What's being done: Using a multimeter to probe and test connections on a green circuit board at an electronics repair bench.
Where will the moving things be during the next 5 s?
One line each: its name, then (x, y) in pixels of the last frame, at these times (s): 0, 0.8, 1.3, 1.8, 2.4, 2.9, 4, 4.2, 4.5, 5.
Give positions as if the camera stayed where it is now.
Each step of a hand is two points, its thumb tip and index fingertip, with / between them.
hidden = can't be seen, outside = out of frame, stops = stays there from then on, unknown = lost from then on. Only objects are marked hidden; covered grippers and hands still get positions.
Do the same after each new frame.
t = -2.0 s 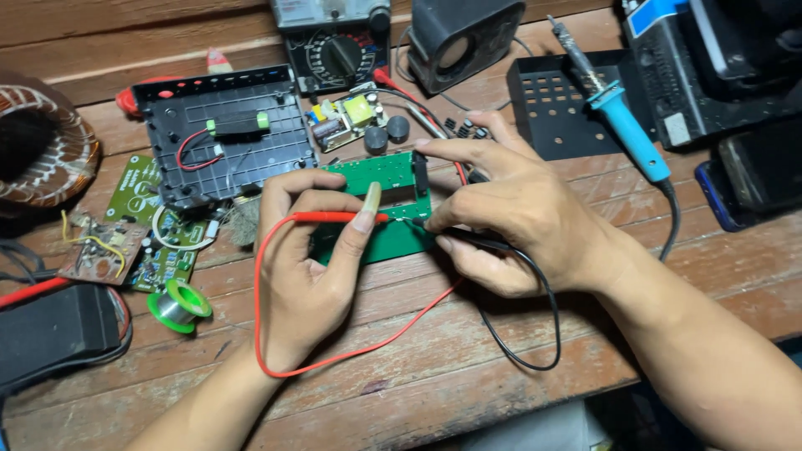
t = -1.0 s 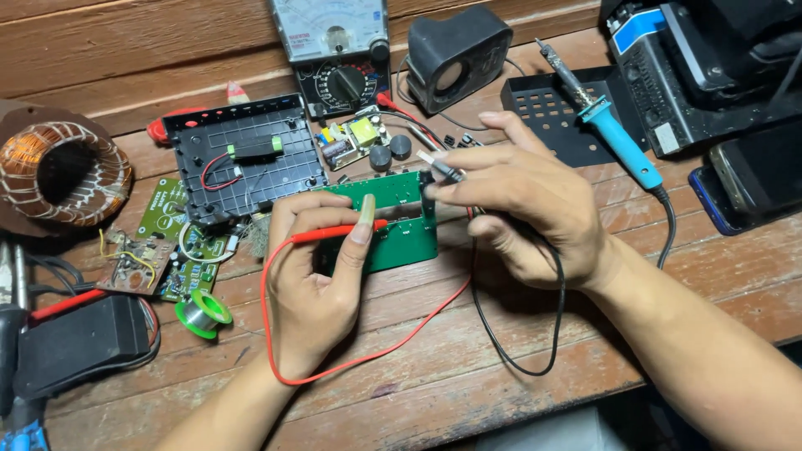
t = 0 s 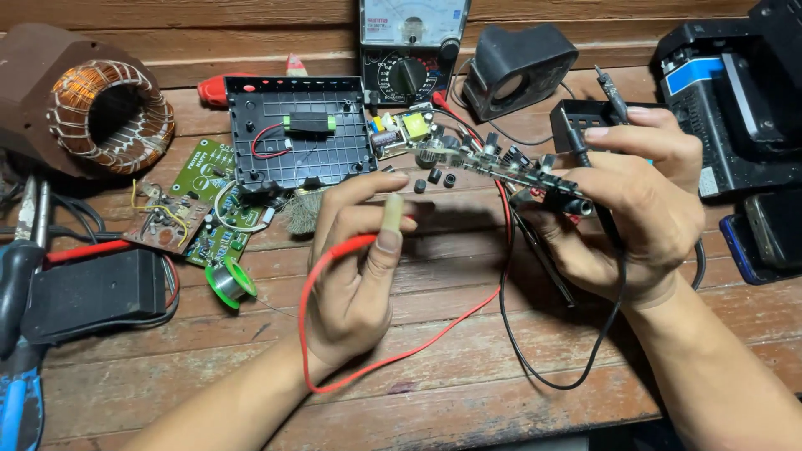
green circuit board with knobs: (501, 173) (440, 182) (467, 208) (479, 233) (527, 89) (515, 76) (514, 101) (515, 100) (508, 100) (461, 130)
red multimeter probe: (370, 238) (348, 248) (362, 258) (375, 277) (375, 190) (339, 148) (371, 150) (362, 143) (365, 133) (346, 146)
black multimeter probe: (586, 163) (445, 253) (596, 154) (564, 196) (657, 105) (627, 110) (613, 132) (616, 129) (602, 130) (557, 148)
left hand: (385, 233)/(408, 223) (399, 209)/(389, 225) (413, 219)/(423, 224) (431, 240)/(439, 231) (434, 154)/(398, 110) (389, 108)/(383, 105) (413, 127)/(406, 117) (393, 122)/(391, 111) (404, 116)/(405, 111) (366, 122)/(387, 105)
right hand: (536, 207)/(556, 184) (442, 293)/(426, 257) (555, 191)/(561, 129) (532, 197)/(517, 182) (617, 93)/(604, 89) (595, 90)/(580, 88) (590, 115)/(572, 109) (591, 111)/(574, 105) (579, 113)/(564, 109) (526, 144)/(522, 135)

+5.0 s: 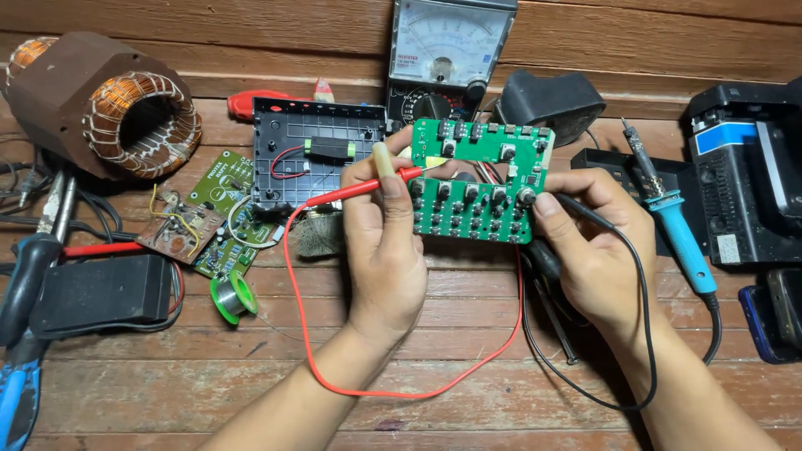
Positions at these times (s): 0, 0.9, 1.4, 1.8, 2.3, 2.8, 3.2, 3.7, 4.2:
green circuit board with knobs: (477, 180) (490, 208) (480, 202) (487, 206) (499, 220) (497, 229) (491, 234) stops
red multimeter probe: (361, 188) (378, 198) (359, 197) (372, 197) (390, 204) (398, 210) stops
black multimeter probe: (574, 207) (556, 239) (603, 215) (606, 220) (558, 249) (535, 240) (533, 239) (527, 241) (527, 247)
left hand: (382, 170)/(406, 150) (401, 189)/(420, 173) (381, 184)/(400, 178) (396, 185)/(415, 171) (418, 196)/(434, 176) (428, 200)/(443, 185) stops
right hand: (543, 198)/(540, 189) (530, 230)/(524, 208) (585, 208)/(585, 190) (582, 205)/(582, 200) (535, 238)/(533, 227) (513, 233)/(512, 221) (507, 229)/(504, 221) (498, 237)/(497, 226) (497, 246)/(495, 228)

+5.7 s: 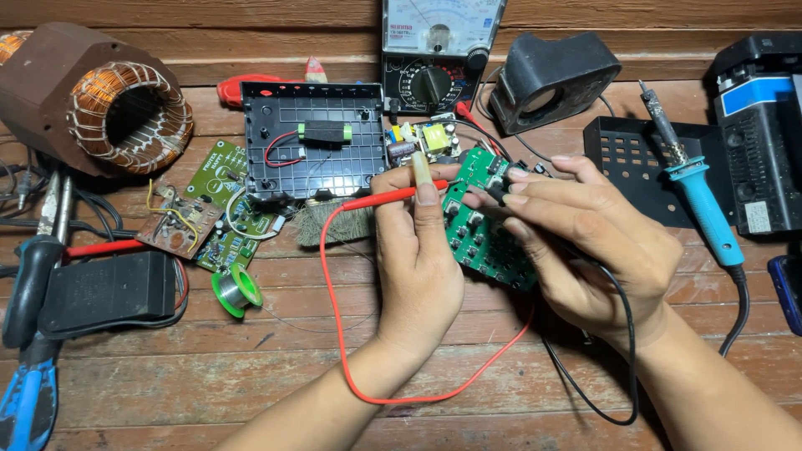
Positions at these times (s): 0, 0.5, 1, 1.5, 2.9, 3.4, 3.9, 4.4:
green circuit board with knobs: (493, 218) (493, 216) (491, 209) (506, 188) (494, 204) (495, 205) (495, 201) (509, 187)
red multimeter probe: (391, 197) (384, 194) (378, 198) (369, 199) (345, 207) (346, 205) (349, 199) (373, 197)
black multimeter probe: (539, 225) (589, 178) (575, 189) (606, 200) (523, 252) (522, 249) (537, 227) (614, 199)
left hand: (421, 186)/(438, 172) (407, 178)/(426, 173) (403, 183)/(423, 167) (394, 188)/(409, 170) (376, 194)/(389, 174) (378, 194)/(388, 170) (378, 185)/(398, 169) (400, 185)/(421, 170)
right hand: (510, 215)/(511, 205) (543, 180)/(555, 152) (525, 195)/(534, 167) (540, 208)/(571, 192) (520, 264)/(497, 262) (516, 261)/(498, 258) (531, 261)/(507, 242) (562, 193)/(581, 176)

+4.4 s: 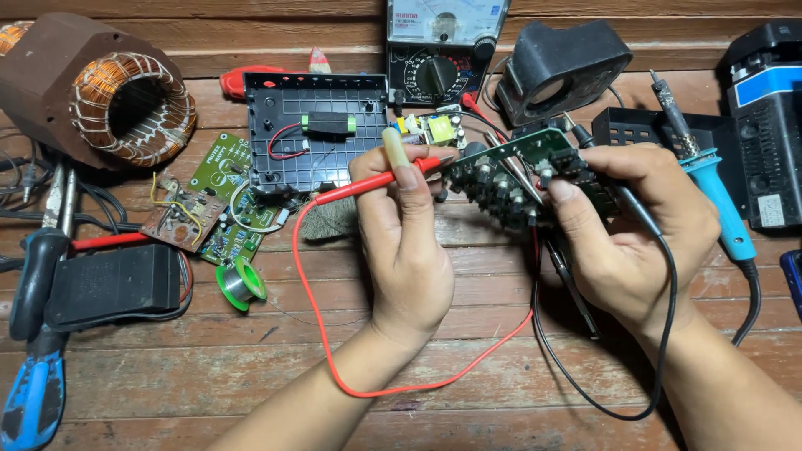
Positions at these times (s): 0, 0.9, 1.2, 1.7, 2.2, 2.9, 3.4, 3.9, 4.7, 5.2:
green circuit board with knobs: (511, 173) (491, 217) (494, 217) (488, 221) (480, 218) stops
red multimeter probe: (373, 182) (412, 180) (428, 186) (411, 181) (398, 174) stops
black multimeter probe: (619, 185) (572, 201) (572, 201) (563, 206) (603, 178) (598, 176) stops
left hand: (401, 169)/(423, 155) (452, 172)/(466, 153) (468, 177)/(477, 161) (447, 173)/(464, 164) (429, 161)/(446, 162) (427, 161)/(438, 161) stops
right hand: (566, 180)/(585, 162) (523, 196)/(535, 181) (526, 195)/(538, 179) (521, 200)/(532, 189) (600, 160)/(600, 120) (562, 169)/(555, 155) (562, 170)/(556, 165) stops

